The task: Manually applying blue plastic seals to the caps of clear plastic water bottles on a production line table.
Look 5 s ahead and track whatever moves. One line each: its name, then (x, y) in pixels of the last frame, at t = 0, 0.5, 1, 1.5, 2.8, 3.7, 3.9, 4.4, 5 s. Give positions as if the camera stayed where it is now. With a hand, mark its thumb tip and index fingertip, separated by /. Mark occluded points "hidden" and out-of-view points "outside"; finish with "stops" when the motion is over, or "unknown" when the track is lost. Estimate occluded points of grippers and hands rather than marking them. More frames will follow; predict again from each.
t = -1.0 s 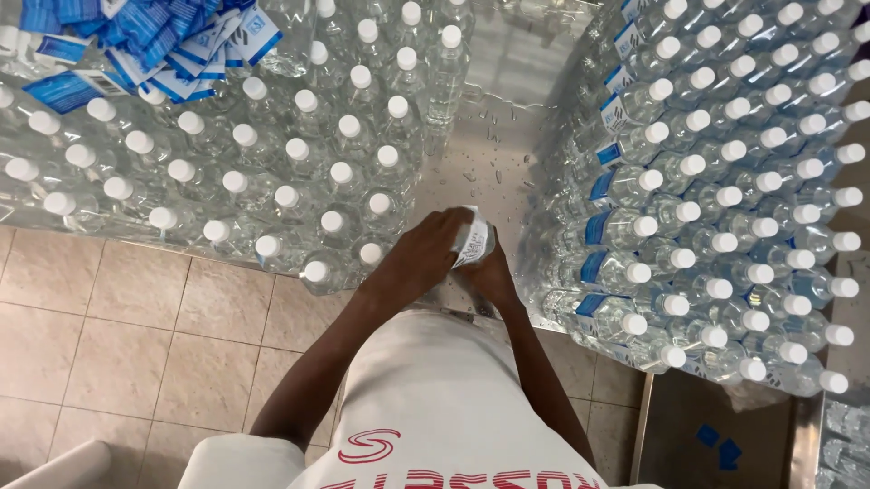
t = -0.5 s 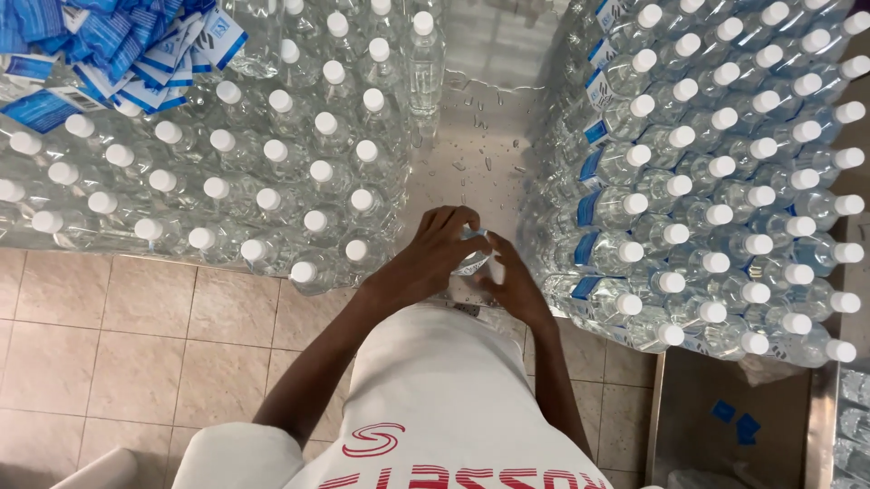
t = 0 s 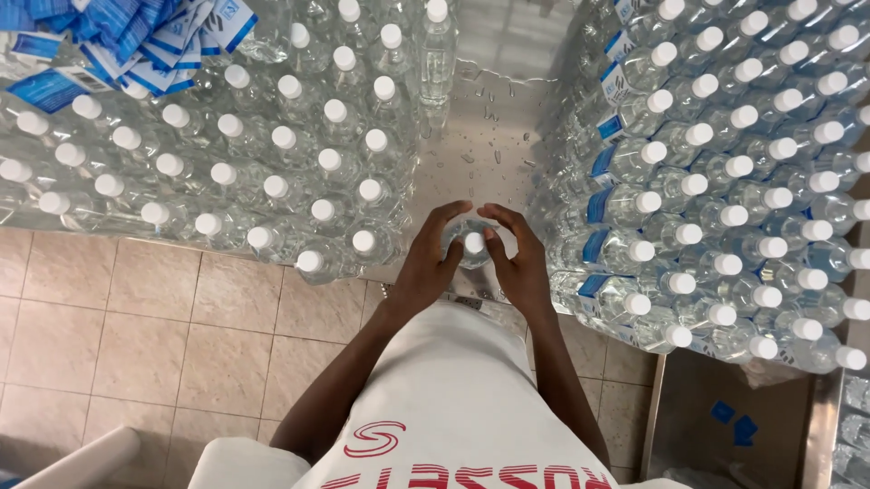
left hand: (456, 240)/(470, 204) (453, 243)/(464, 212) (455, 247)/(456, 211) (455, 249)/(456, 210) (450, 250)/(446, 213) (448, 254)/(445, 219) (451, 261)/(445, 222) (446, 254)/(443, 220) (446, 249)/(441, 218)
right hand: (488, 228)/(485, 206) (490, 241)/(483, 214) (496, 235)/(479, 207) (486, 238)/(478, 211) (489, 238)/(487, 215) (493, 246)/(493, 222) (498, 247)/(498, 220) (496, 246)/(491, 221) (484, 255)/(486, 224)

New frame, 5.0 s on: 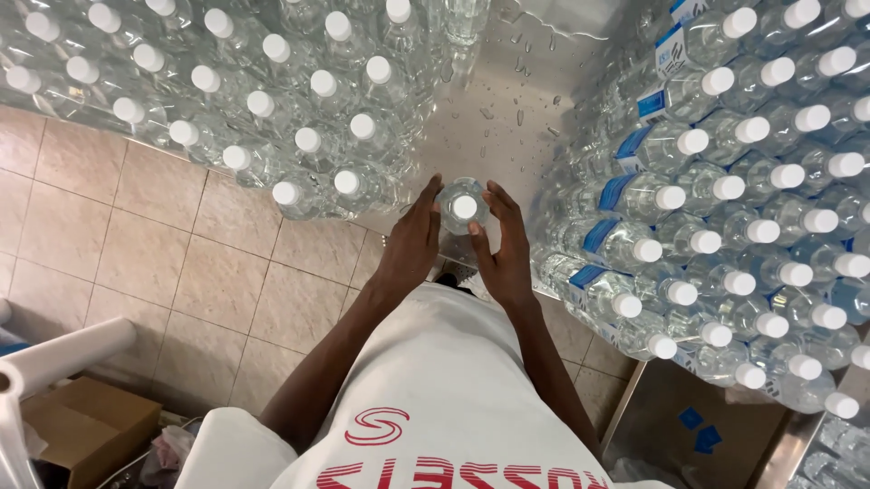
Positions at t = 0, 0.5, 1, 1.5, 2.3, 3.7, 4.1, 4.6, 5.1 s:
clear water bottle with white cap: (462, 208) (464, 209) (465, 210) (467, 209) (461, 209) (456, 210) (453, 212) (443, 203) (483, 133)
blue and white plastic sleeve label: hidden hidden hidden hidden hidden hidden hidden (428, 196) (471, 134)
left hand: (436, 209)/(438, 174) (436, 224)/(438, 182) (433, 223)/(434, 183) (434, 211)/(446, 180) (429, 222)/(439, 180) (432, 225)/(431, 211) (427, 214)/(430, 215) (425, 212)/(428, 207) (424, 254)/(437, 223)
right hand: (474, 224)/(484, 190) (476, 229)/(487, 192) (472, 236)/(486, 195) (478, 233)/(495, 194) (478, 226)/(487, 196) (478, 224)/(495, 189) (441, 219)/(457, 191) (437, 214)/(450, 193) (487, 137)/(501, 114)

